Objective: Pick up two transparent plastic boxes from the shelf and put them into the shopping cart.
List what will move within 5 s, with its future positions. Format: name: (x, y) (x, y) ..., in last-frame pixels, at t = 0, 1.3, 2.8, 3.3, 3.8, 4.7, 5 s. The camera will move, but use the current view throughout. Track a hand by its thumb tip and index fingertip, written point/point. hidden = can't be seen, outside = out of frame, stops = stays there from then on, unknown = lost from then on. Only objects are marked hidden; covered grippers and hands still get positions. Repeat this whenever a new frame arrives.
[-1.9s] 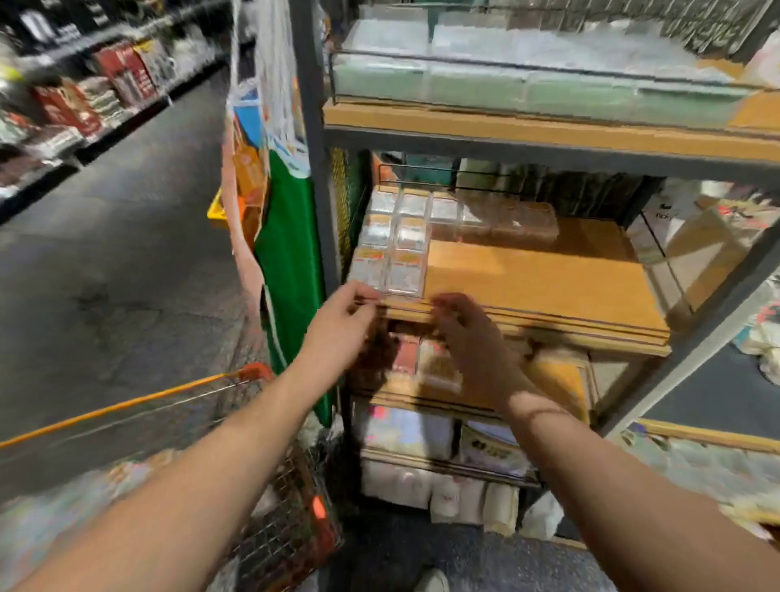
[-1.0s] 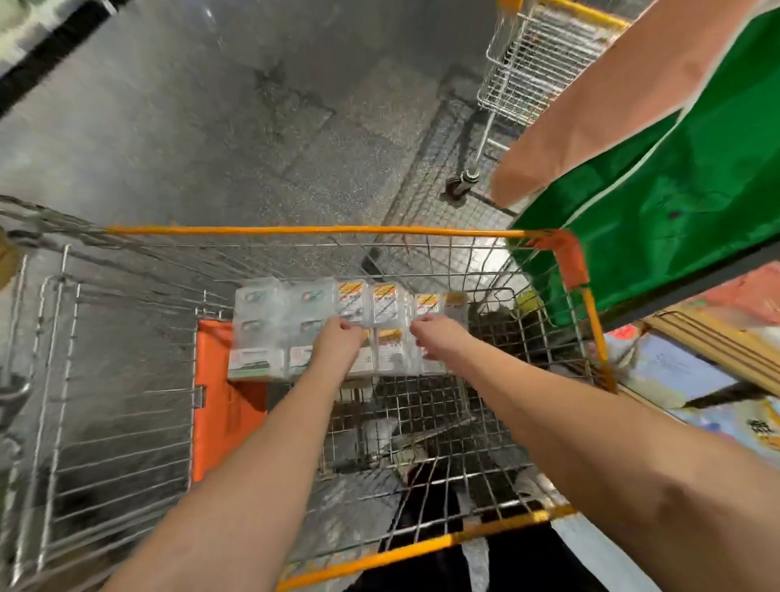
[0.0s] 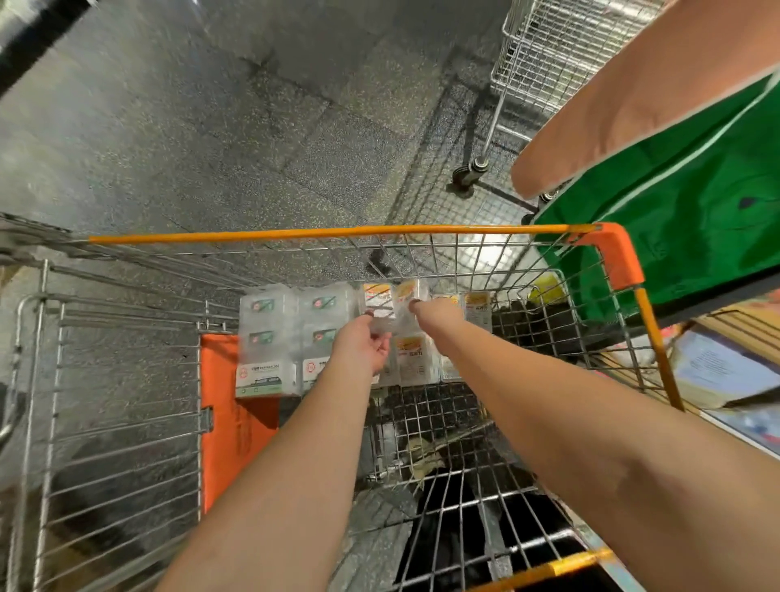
small clear plastic box with orange label: (379, 303) outside outside outside outside stops
small clear plastic box with orange label: (412, 300) outside outside outside outside stops
left hand: (373, 320)/(375, 323) outside outside outside outside (466, 377)/(477, 381) (394, 411)/(400, 404)
right hand: (413, 302)/(421, 315) outside outside outside outside (608, 413)/(590, 415) (491, 396)/(485, 409)

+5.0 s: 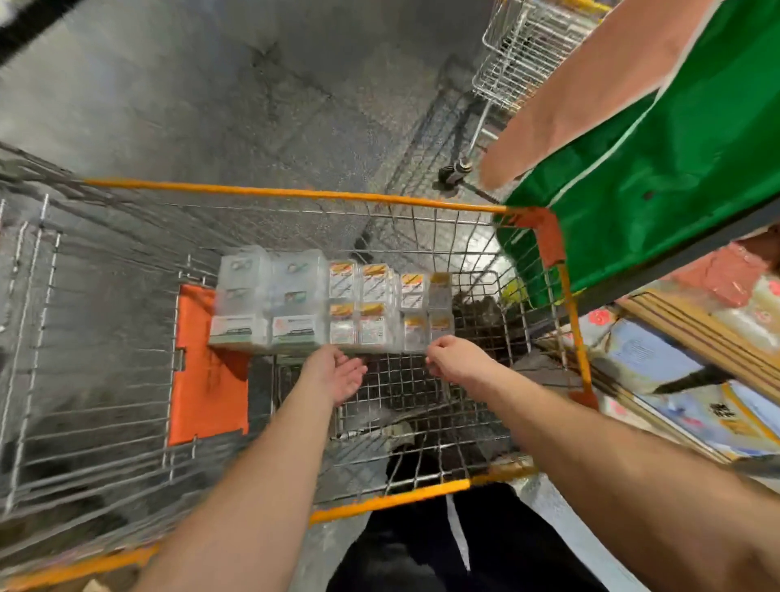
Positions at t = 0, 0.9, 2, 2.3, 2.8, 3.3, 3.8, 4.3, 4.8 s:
small clear plastic box with orange label: (342, 327) (337, 321) outside outside outside outside outside stops
small clear plastic box with orange label: (375, 327) (371, 322) outside outside outside outside outside stops
left hand: (348, 363)/(354, 357) (341, 328)/(347, 335) outside outside outside outside outside outside (445, 314)/(453, 314)
right hand: (431, 351)/(425, 362) (368, 327)/(385, 327) outside outside outside outside outside outside (514, 324)/(501, 327)

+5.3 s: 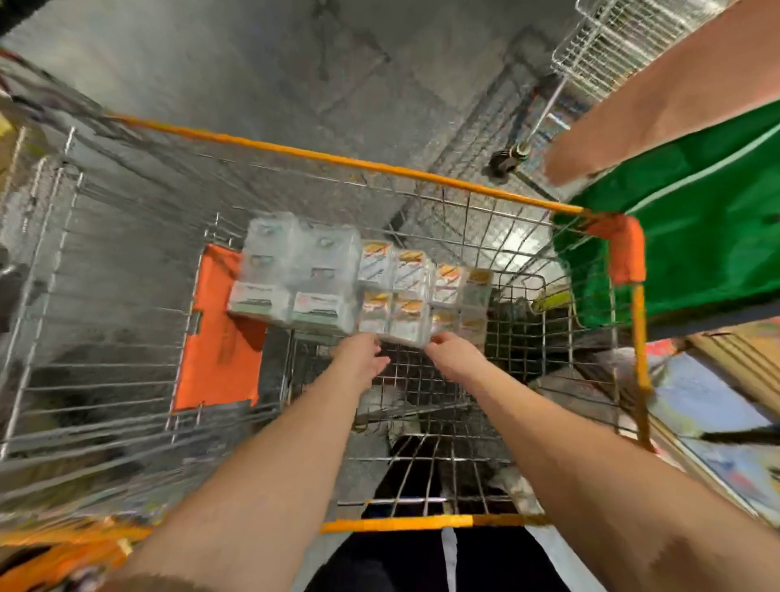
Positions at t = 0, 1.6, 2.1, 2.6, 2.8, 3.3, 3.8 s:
small clear plastic box with orange label: (374, 312) outside outside outside outside outside outside
small clear plastic box with orange label: (408, 320) outside outside outside outside outside outside
left hand: (379, 342)/(375, 341) outside outside outside outside outside outside
right hand: (425, 342)/(428, 346) outside outside outside outside outside outside

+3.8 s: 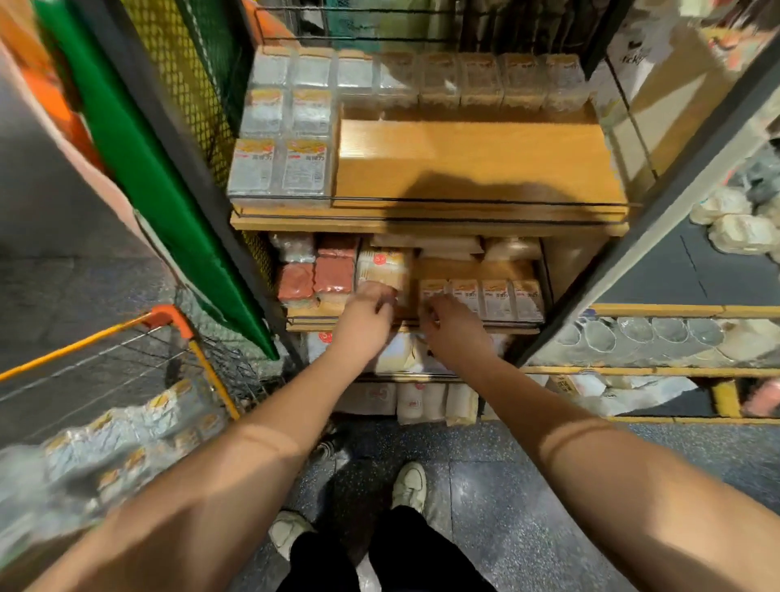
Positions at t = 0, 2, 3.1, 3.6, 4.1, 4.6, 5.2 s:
small clear plastic box with orange label: (67, 452) (59, 452) (403, 326) (472, 288) (477, 294) (495, 294) (498, 291)
small clear plastic box with orange label: (112, 433) (94, 441) (446, 339) (511, 294) (519, 298) (535, 296) (534, 293)
left hand: (385, 303)/(396, 301) (44, 467)/(58, 463) (408, 342)/(395, 352) (484, 299)/(461, 304) (481, 301)/(457, 294) (498, 307)/(482, 299) (462, 295)/(472, 295)
right hand: (423, 311)/(422, 309) (85, 441)/(108, 438) (450, 330)/(452, 337) (525, 298)/(527, 292) (521, 332)/(518, 308) (539, 337)/(537, 304) (518, 316)/(512, 302)

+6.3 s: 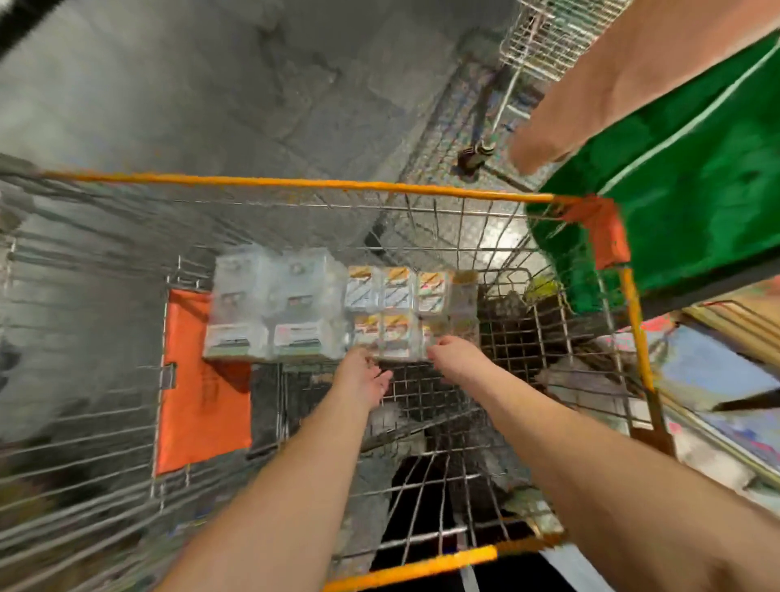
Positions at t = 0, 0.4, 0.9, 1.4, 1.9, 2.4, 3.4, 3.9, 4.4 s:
small clear plastic box with orange label: (366, 333) (365, 334) (440, 324) (596, 303) outside outside outside outside outside
small clear plastic box with orange label: (397, 336) (396, 334) (407, 336) (680, 320) outside outside outside outside outside
right hand: (430, 348)/(428, 352) (395, 337)/(418, 332) (410, 337)/(414, 342) (689, 329)/(674, 331) outside outside outside outside (537, 344)/(523, 343)

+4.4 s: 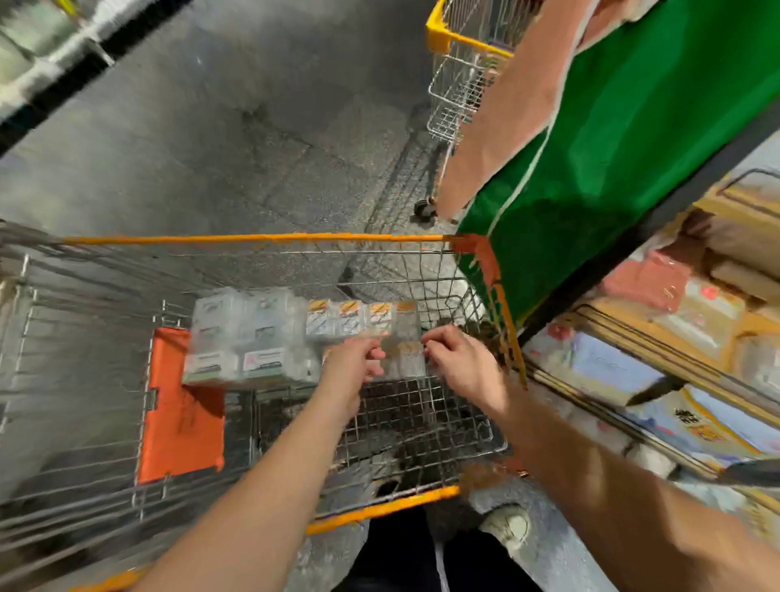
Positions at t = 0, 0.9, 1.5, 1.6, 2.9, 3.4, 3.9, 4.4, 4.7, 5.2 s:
small clear plastic box with orange label: (321, 319) (317, 316) (320, 317) (324, 311) outside outside outside outside outside hidden
small clear plastic box with orange label: (351, 319) (348, 317) (359, 318) (368, 313) outside outside outside outside outside hidden
left hand: (375, 343)/(383, 345) (319, 320)/(328, 331) (324, 320)/(328, 329) (334, 321)/(339, 326) outside outside outside outside outside (378, 335)/(383, 345)
right hand: (431, 343)/(421, 343) (349, 336)/(362, 322) (357, 327)/(364, 333) (359, 322)/(365, 332) outside outside outside outside outside (417, 338)/(419, 352)

